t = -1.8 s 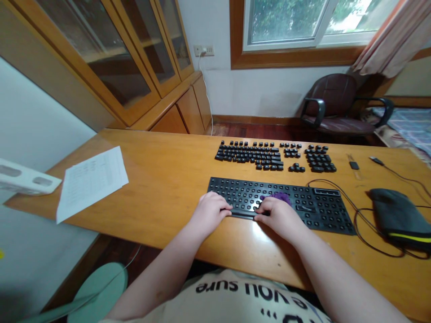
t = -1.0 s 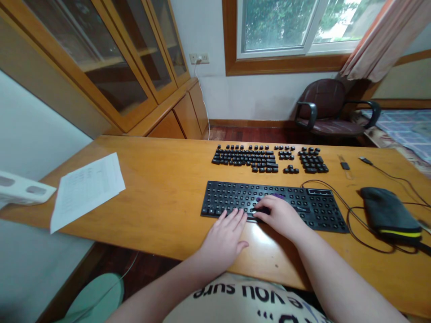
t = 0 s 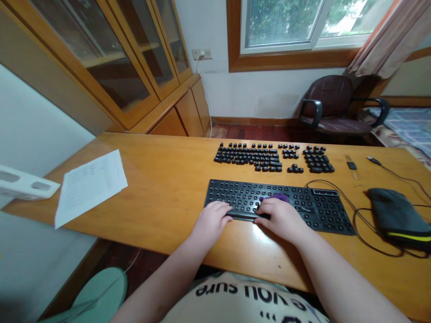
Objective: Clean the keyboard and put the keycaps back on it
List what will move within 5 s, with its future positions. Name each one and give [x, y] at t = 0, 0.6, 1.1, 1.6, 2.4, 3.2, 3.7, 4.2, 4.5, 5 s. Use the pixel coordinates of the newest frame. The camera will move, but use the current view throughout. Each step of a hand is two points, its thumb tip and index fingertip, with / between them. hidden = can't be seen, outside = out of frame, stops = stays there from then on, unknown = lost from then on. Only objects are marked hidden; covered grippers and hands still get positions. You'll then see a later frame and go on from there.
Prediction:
black spacebar keycap: [242, 214] [243, 207] [250, 196] [255, 202] [265, 195] [242, 208] [241, 214] stops
left hand: [231, 216]/[233, 209] [229, 209]/[229, 198] [226, 213]/[228, 207] [227, 213]/[229, 208] [228, 216]/[229, 215] [228, 217]/[227, 199] [230, 216]/[232, 211] stops
right hand: [257, 221]/[257, 217] [258, 211]/[260, 209] [262, 202]/[260, 205] [256, 215]/[261, 210] [268, 203]/[268, 196] [259, 211]/[250, 203] [251, 219]/[247, 213] [258, 218]/[255, 215] [258, 217]/[254, 214] [258, 214]/[253, 213]

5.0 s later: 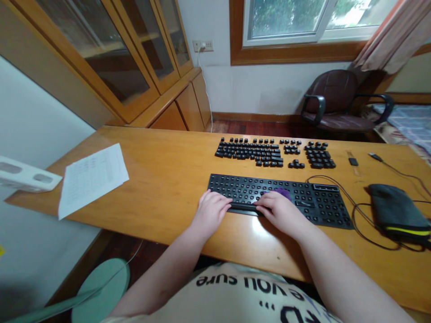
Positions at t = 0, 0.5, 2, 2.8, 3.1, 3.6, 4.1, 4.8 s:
purple cleaning cloth: [282, 193] [282, 193] [282, 193] [282, 193] [282, 193] [274, 205] [282, 182] [279, 184]
left hand: [229, 206]/[233, 202] [230, 209]/[233, 204] [230, 209]/[233, 207] [232, 210]/[233, 205] [232, 212]/[233, 203] [233, 213]/[234, 205] [232, 194]/[233, 186] [258, 167]/[258, 165]
right hand: [258, 207]/[253, 207] [258, 212]/[254, 209] [257, 211]/[254, 211] [257, 213]/[257, 211] [256, 213]/[257, 210] [277, 197]/[272, 196] [286, 178]/[281, 173] [279, 180]/[274, 178]

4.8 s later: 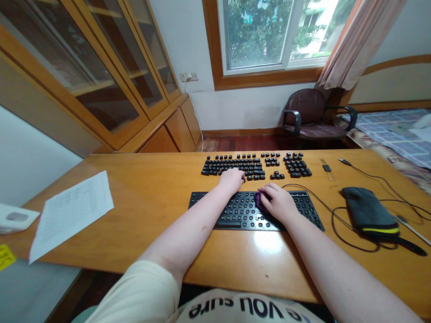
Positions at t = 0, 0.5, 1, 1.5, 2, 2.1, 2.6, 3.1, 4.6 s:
purple cleaning cloth: [259, 198] [267, 196] [260, 200] [263, 201] [261, 205] [261, 205] [262, 206] stops
small black keycap: [243, 178] [247, 185] [251, 195] [256, 195] [258, 196] [258, 196] [258, 196] hidden [257, 194]
left hand: [243, 182]/[243, 180] [246, 188]/[246, 181] [253, 201]/[251, 193] [257, 199]/[248, 192] [257, 201]/[257, 194] [256, 201]/[257, 195] [258, 200]/[257, 193] [258, 203]/[263, 194] [259, 199]/[244, 196]
right hand: [262, 193]/[257, 192] [273, 188]/[269, 184] [258, 198]/[259, 192] [263, 192]/[262, 188] [261, 196]/[263, 194] [262, 195]/[262, 191] [260, 195]/[258, 192] [258, 199]/[256, 199] [262, 195]/[256, 190]

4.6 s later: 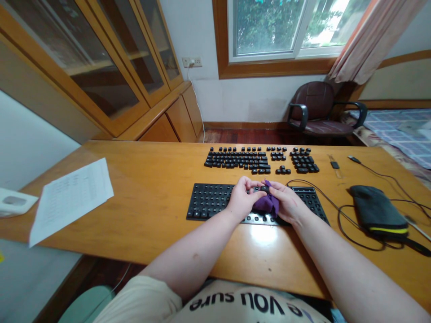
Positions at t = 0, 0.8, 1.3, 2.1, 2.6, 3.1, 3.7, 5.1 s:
purple cleaning cloth: [267, 203] [268, 203] [267, 199] [264, 200] [283, 192] stops
small black keycap: [263, 188] [266, 190] [261, 186] [248, 212] [250, 216] stops
left hand: [265, 193]/[249, 189] [265, 194]/[252, 190] [260, 189]/[263, 182] [247, 215]/[250, 209] [247, 223]/[249, 208] [247, 225]/[248, 209] [249, 223]/[250, 212] [249, 222]/[249, 215]
right hand: [269, 189]/[263, 184] [269, 192]/[264, 187] [271, 186]/[269, 182] [271, 193]/[265, 192] [254, 223]/[254, 216] [256, 218]/[255, 216] [254, 220]/[254, 218] [251, 221]/[252, 220]

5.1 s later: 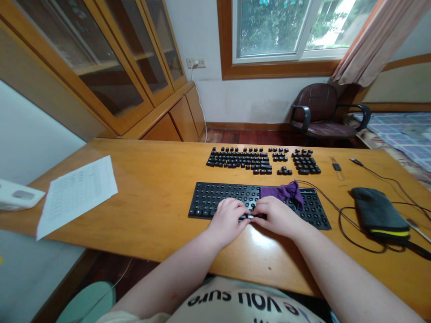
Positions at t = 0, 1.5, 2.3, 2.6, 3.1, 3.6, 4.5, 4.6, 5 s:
purple cleaning cloth: [284, 192] [263, 191] [267, 187] [267, 185] [267, 184] [273, 186] [271, 190] [270, 193] [271, 195]
small black keycap: [256, 171] [256, 171] [256, 171] [256, 171] [256, 171] [256, 170] [261, 185] hidden hidden
black keyboard: [259, 205] [248, 204] [246, 197] stops
left hand: [250, 221]/[250, 215] [240, 220]/[240, 214] [237, 219]/[237, 213] [238, 212]/[242, 203] [248, 190]/[243, 180] [255, 174]/[256, 171] [262, 195]/[261, 181] [263, 196]/[262, 181] [266, 196]/[261, 182]
right hand: [252, 220]/[253, 219] [270, 187]/[270, 189] [272, 187]/[274, 191] [273, 186]/[275, 190] [273, 185]/[275, 188] [276, 186]/[277, 190] [272, 189]/[270, 189] [269, 192]/[266, 191] [269, 188]/[267, 187]

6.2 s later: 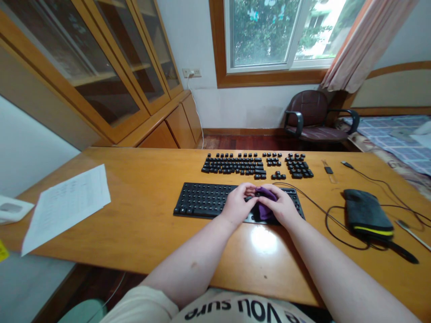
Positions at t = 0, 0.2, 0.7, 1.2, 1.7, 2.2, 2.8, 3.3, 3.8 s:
right hand: [260, 197]/[259, 190] [259, 198]/[259, 194] [259, 198]/[259, 192] [268, 190]/[258, 191] [263, 194]/[260, 192] [264, 192]/[261, 190] [264, 195]/[262, 192] [262, 193]/[258, 189] [258, 196]/[257, 192]

